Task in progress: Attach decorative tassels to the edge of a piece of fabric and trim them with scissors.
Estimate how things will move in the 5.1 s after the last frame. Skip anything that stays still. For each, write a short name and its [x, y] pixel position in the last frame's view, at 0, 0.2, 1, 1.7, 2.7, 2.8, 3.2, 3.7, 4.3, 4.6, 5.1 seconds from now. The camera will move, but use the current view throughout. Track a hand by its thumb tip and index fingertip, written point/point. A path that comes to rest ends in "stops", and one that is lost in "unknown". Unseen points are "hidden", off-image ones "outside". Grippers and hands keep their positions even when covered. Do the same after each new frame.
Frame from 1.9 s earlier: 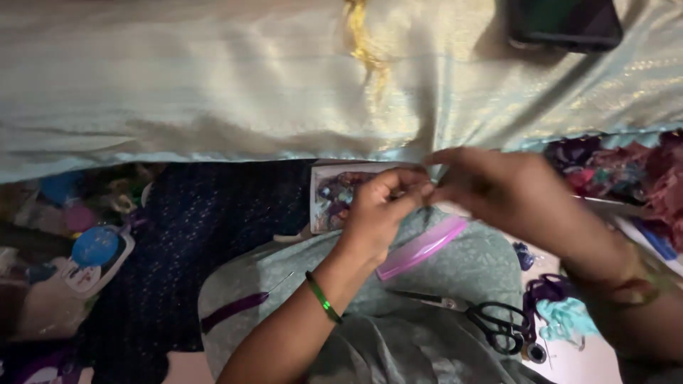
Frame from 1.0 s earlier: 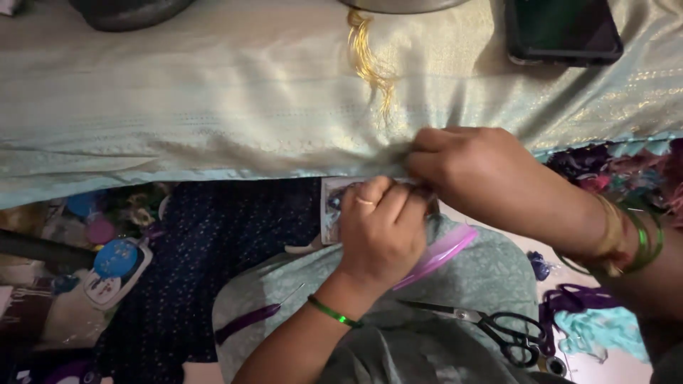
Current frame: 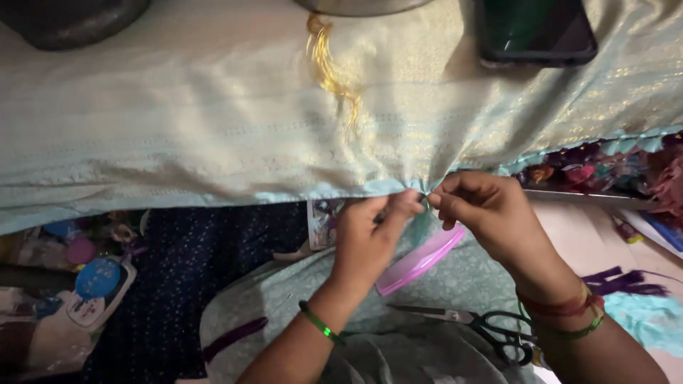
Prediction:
light blue thread bundle with needle: [420, 226] [421, 229] hidden hidden [415, 236] [414, 235] [411, 229] [429, 215] [413, 227] stops
thin gold thread strand: [425, 198] [426, 199] [444, 209] hidden [432, 206] [431, 205] [430, 203] [428, 199] [425, 200] [420, 203] hidden
left hand: [416, 199]/[415, 202] [423, 206]/[417, 199] [430, 215]/[434, 209] [421, 212]/[421, 206] [421, 217]/[416, 213] [424, 218]/[420, 215] [431, 225]/[433, 218] [426, 232]/[433, 221] [410, 205]/[407, 198] [394, 193]/[391, 196] [426, 211]/[429, 200]
right hand: [438, 200]/[432, 201] [436, 198]/[434, 198] [464, 221]/[451, 208] [440, 207]/[430, 189] [459, 198]/[458, 184] [442, 222]/[435, 199] [445, 180]/[451, 172] [446, 205]/[446, 199] [449, 207]/[440, 197] [459, 210]/[435, 204] [452, 207]/[443, 196]

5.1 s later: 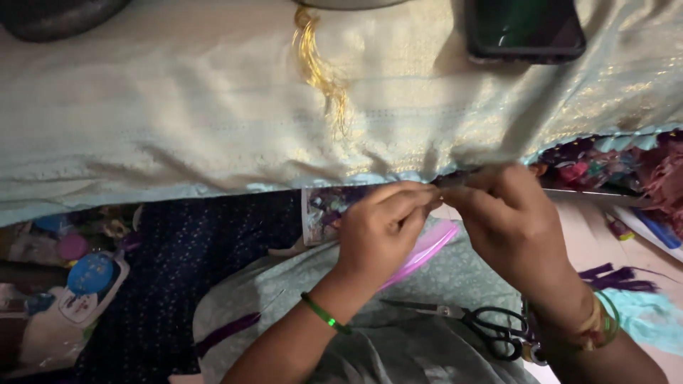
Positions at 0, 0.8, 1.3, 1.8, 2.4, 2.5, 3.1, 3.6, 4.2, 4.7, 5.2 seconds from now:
black-handled scissors: [465, 315] [465, 315] [465, 315] [465, 315] [472, 316] [473, 316] [511, 276] [521, 253] [573, 215] [524, 195] [514, 213]
light blue thread bundle with needle: [413, 219] [412, 216] [429, 214] [423, 207] [419, 205] [418, 204] [421, 191] [413, 205] [417, 204] [417, 199] [411, 225]
thin gold thread strand: hidden hidden [435, 186] [433, 200] [426, 192] [424, 191] [417, 182] [411, 193] hidden hidden hidden
left hand: [427, 203]/[431, 193] [431, 203]/[425, 195] [418, 190]/[414, 191] [416, 202]/[411, 203] [414, 206]/[410, 204] [418, 205]/[413, 202] [410, 196]/[402, 200] [395, 193]/[394, 192] [425, 178]/[427, 175] [417, 185]/[419, 189] [414, 202]/[422, 207]
right hand: [454, 199]/[445, 188] [444, 195]/[437, 181] [469, 186]/[474, 186] [455, 203]/[457, 200] [495, 339]/[477, 316] [506, 351]/[483, 313] [538, 339]/[540, 317] [543, 300]/[549, 284] [589, 279]/[607, 226] [552, 249]/[562, 195] [546, 259]/[550, 227]

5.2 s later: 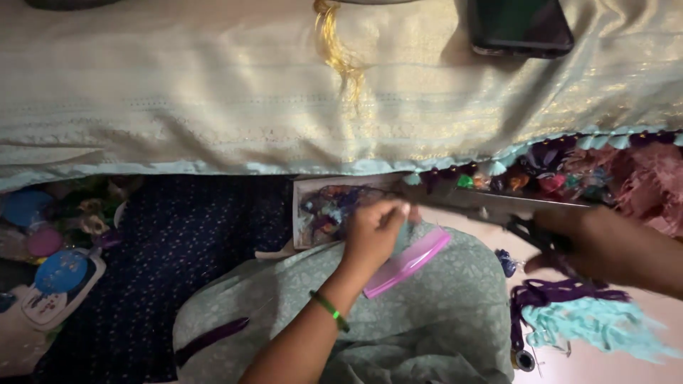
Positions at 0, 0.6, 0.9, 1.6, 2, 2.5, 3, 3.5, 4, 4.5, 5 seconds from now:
black-handled scissors: [502, 219] [470, 330] stops
light blue thread bundle with needle: [402, 233] [348, 283] [346, 291] [537, 204] [481, 216] [408, 232] hidden hidden hidden hidden [394, 248]
left hand: [405, 210]/[413, 216] [348, 317]/[354, 322] [335, 309]/[344, 316] [445, 179]/[458, 184] [430, 185]/[445, 198] [408, 200]/[411, 194] [413, 209]/[413, 199] [415, 214]/[416, 205] [413, 212]/[416, 204] [404, 203]/[411, 203] [407, 199]/[416, 217]
right hand: [529, 269]/[532, 239] [455, 293]/[448, 288] [370, 266]/[367, 264] [549, 222]/[550, 224] [498, 220]/[504, 203] [431, 219]/[426, 225] [440, 220]/[433, 218] [436, 224]/[423, 221] [431, 222]/[422, 218] [429, 217]/[425, 214] [425, 221]/[417, 217]

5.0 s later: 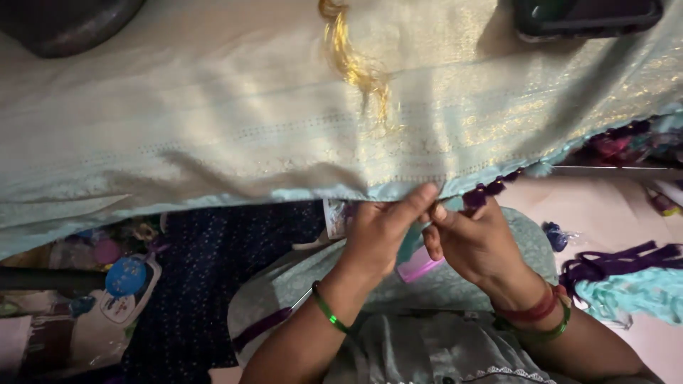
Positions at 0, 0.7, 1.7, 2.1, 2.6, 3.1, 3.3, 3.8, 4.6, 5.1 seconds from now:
pink comb: [425, 262] [425, 262] [425, 262] [425, 262] [425, 262] [425, 262] [425, 262] [425, 262] [433, 242] [440, 268]
light blue thread bundle with needle: [411, 240] [420, 218] [426, 214] [427, 204] [441, 225] [450, 239] [453, 243] [424, 200] [422, 205] [420, 209]
left hand: [419, 190]/[431, 207] [431, 189]/[439, 178] [424, 187]/[442, 193] [425, 162]/[448, 160] [427, 166]/[445, 169] [427, 183]/[430, 170] [423, 187]/[427, 175] [422, 191]/[435, 189] [432, 170]/[433, 161] [429, 173]/[438, 171]
right hand: [442, 209]/[433, 204] [450, 182]/[459, 177] [492, 172]/[502, 161] [492, 140]/[502, 138] unknown

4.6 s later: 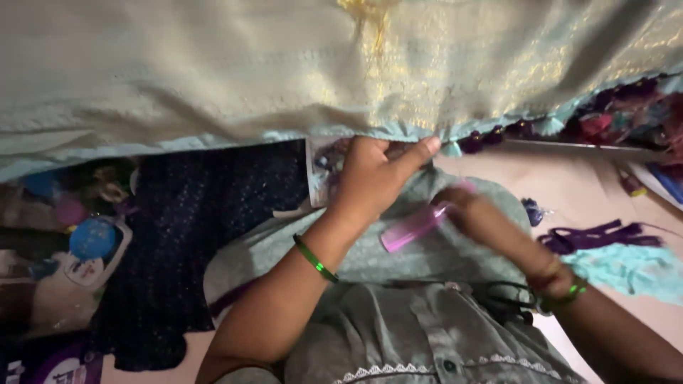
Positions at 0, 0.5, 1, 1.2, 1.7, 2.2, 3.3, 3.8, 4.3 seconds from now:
pink comb: [425, 220] [434, 244] [534, 201] [521, 184] [508, 208] [429, 264] stops
left hand: [434, 144]/[434, 135] [431, 146]/[439, 145] [425, 145]/[433, 161] [424, 149]/[426, 164] [420, 143]/[430, 154] [422, 176]/[433, 180] [435, 152]/[439, 150] [422, 151]/[428, 144] [414, 149]/[424, 148]
right hand: [448, 205]/[440, 197] [454, 252]/[429, 235] [514, 207]/[479, 207] [509, 189]/[481, 178] [497, 215]/[471, 217] [444, 163]/[425, 163] [454, 88]/[457, 61] [434, 107]/[429, 91] [430, 199]/[435, 194]

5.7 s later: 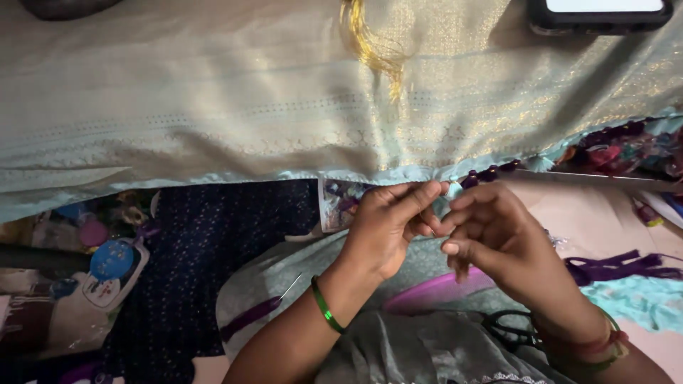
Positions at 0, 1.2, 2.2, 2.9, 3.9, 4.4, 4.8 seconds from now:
light blue thread bundle with needle: hidden [424, 217] [402, 214] [409, 222] [383, 211] [374, 211] [368, 210]
left hand: [429, 188]/[443, 191] [425, 187]/[431, 190] [417, 187]/[414, 179] [424, 198]/[420, 185] [403, 193]/[401, 183] [405, 201]/[402, 193] [392, 198]/[392, 192]
right hand: [451, 245]/[455, 208] [483, 265]/[471, 245] [447, 205]/[413, 198] [457, 194]/[434, 175] [406, 173]/[383, 154] [449, 203]/[435, 191] [412, 194]/[386, 179]

